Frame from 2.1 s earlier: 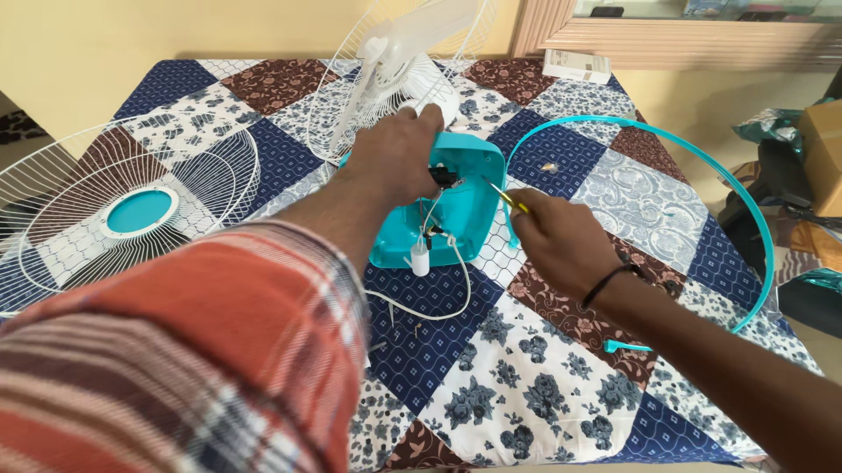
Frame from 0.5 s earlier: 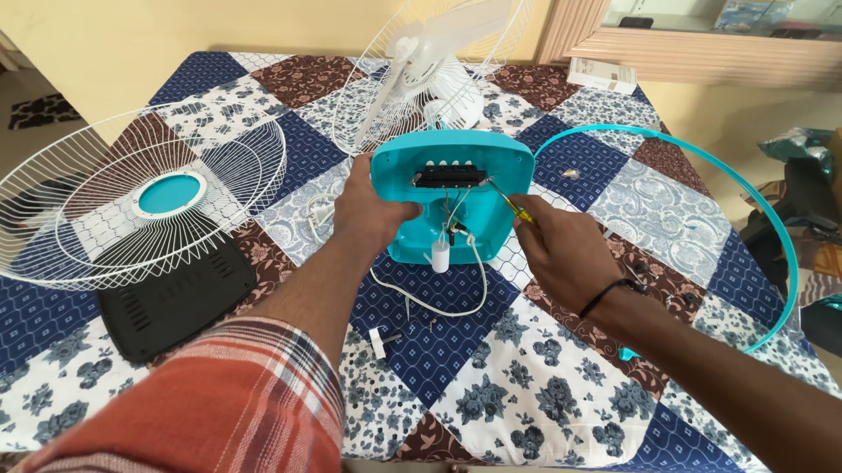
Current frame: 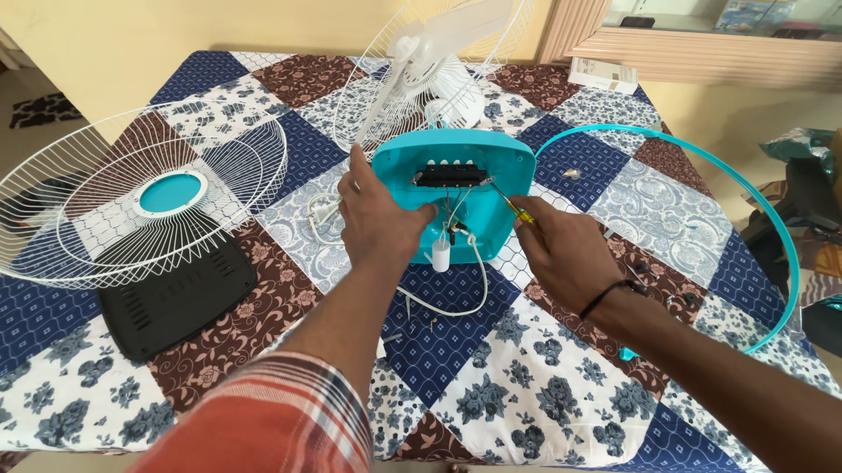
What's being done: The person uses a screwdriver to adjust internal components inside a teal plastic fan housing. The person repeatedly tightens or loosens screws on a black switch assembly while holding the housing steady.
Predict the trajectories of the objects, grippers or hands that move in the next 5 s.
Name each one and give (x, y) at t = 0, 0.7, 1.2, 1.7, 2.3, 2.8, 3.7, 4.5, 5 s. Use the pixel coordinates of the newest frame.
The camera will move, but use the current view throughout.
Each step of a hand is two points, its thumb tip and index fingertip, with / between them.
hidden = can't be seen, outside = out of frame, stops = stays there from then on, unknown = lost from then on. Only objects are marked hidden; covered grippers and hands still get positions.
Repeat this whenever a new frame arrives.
left hand: (434, 216)/(352, 149) (464, 195)/(422, 204) (460, 158)/(454, 167) (460, 166)/(452, 174) (459, 167)/(454, 173) (459, 167)/(452, 175) (461, 168)/(457, 174) (464, 165)/(453, 168) (489, 187)/(471, 111)

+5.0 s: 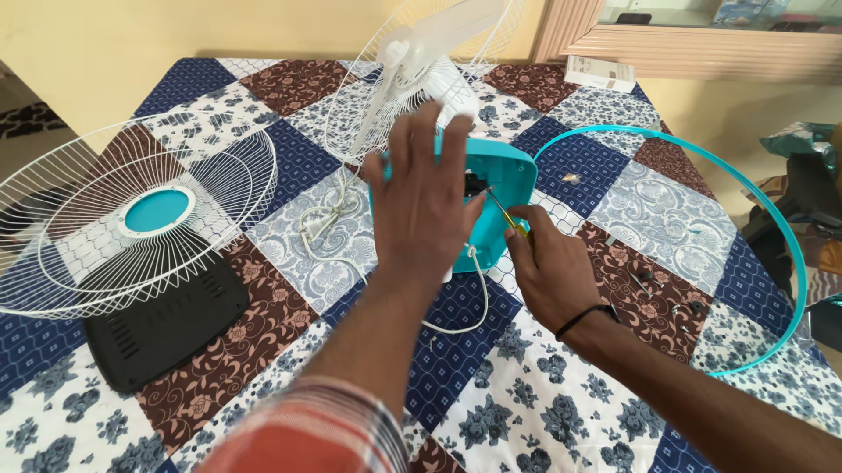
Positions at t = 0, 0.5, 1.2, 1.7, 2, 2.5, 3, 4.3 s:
yellow-handled screwdriver: (514, 225) (507, 215) (506, 226) (517, 216) (511, 212) (517, 218) (506, 202) (521, 232)
left hand: (484, 201)/(462, 125) (473, 198)/(467, 147) (483, 193)/(479, 142) (465, 186)/(478, 144) (424, 204)/(403, 146) (422, 226)/(388, 192) (428, 199)/(385, 199) (437, 206)/(409, 179)
right hand: (510, 231)/(512, 216) (507, 230)/(507, 213) (514, 217)/(489, 211) (519, 221)/(516, 220) (514, 220)/(514, 212) (508, 225)/(519, 204) (511, 220)/(515, 204) (510, 219)/(517, 225)

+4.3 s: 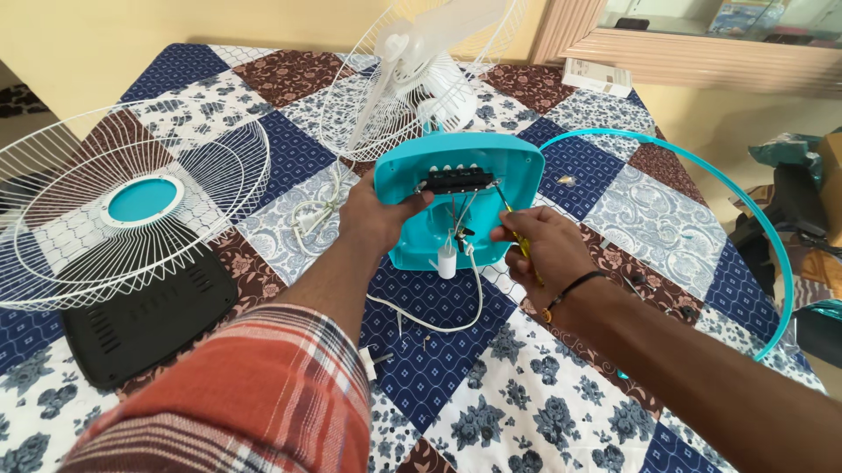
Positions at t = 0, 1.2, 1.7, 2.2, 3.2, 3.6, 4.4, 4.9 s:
yellow-handled screwdriver: (517, 230) (533, 225) (529, 214) (545, 220) (545, 218) (545, 221) (538, 203) (525, 184)
left hand: (433, 201)/(406, 174) (431, 200)/(406, 182) (432, 199)/(404, 182) (431, 199)/(406, 182) (431, 201)/(405, 183) (430, 201)/(402, 181) (436, 201)/(376, 119) (474, 191)/(469, 132)
right hand: (507, 217)/(514, 224) (559, 234)/(534, 237) (550, 237)/(543, 225) (554, 242)/(556, 227) (552, 242)/(555, 228) (553, 242)/(554, 227) (540, 208)/(555, 210) (534, 200)/(536, 186)

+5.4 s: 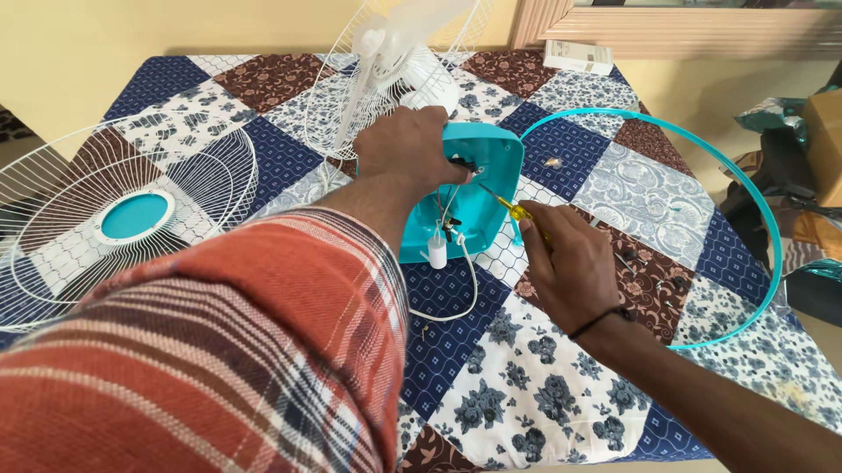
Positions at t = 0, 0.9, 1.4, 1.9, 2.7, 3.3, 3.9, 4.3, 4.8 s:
yellow-handled screwdriver: (516, 210) (457, 232) (442, 224) (444, 220) (443, 222) (433, 225) (424, 233) (433, 215) (428, 220)
left hand: (470, 184)/(438, 138) (401, 208)/(391, 149) (401, 195)/(391, 149) (408, 195)/(397, 151) (407, 197)/(397, 152) (402, 191)/(397, 152) (390, 188)/(397, 147) (399, 192)/(396, 151) (405, 189)/(396, 155)
right hand: (524, 222)/(522, 208) (462, 243)/(468, 239) (442, 234)/(450, 211) (444, 229)/(448, 213) (446, 227)/(442, 216) (438, 232)/(439, 226) (424, 217)/(430, 240) (436, 224)/(443, 225) (439, 223)/(419, 232)

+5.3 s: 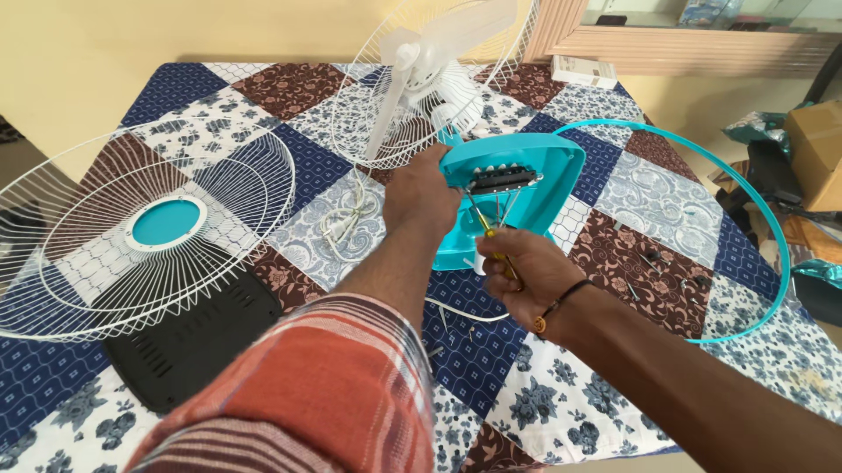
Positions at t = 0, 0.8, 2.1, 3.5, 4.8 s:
yellow-handled screwdriver: (491, 236) (490, 224) (484, 215) stops
right hand: (481, 234)/(492, 237) (493, 228)/(494, 228) (500, 222)/(489, 233) (498, 221)/(500, 222) (493, 216)/(491, 217)

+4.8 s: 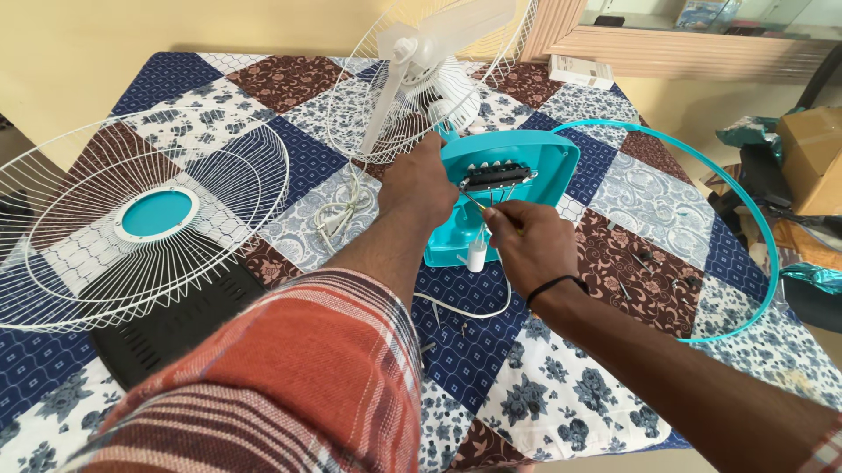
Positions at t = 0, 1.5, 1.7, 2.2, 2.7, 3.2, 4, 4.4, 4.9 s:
yellow-handled screwdriver: (483, 209) (481, 213) (481, 210) (482, 215) (483, 213) (485, 219) (482, 217) (472, 241) (478, 236)
left hand: (448, 193)/(440, 151) (440, 176)/(467, 134) (439, 184)/(461, 137) (439, 188)/(463, 133) (437, 188)/(463, 136) (441, 188)/(459, 146) (446, 187)/(462, 144) (446, 184)/(456, 146) (443, 183)/(454, 145)
right hand: (490, 212)/(488, 213) (477, 221)/(473, 228) (481, 220)/(476, 229) (480, 224)/(475, 234) (481, 224)/(478, 234) (480, 229)/(478, 230) (478, 221)/(470, 217) (478, 223)/(453, 230) (467, 229)/(477, 236)

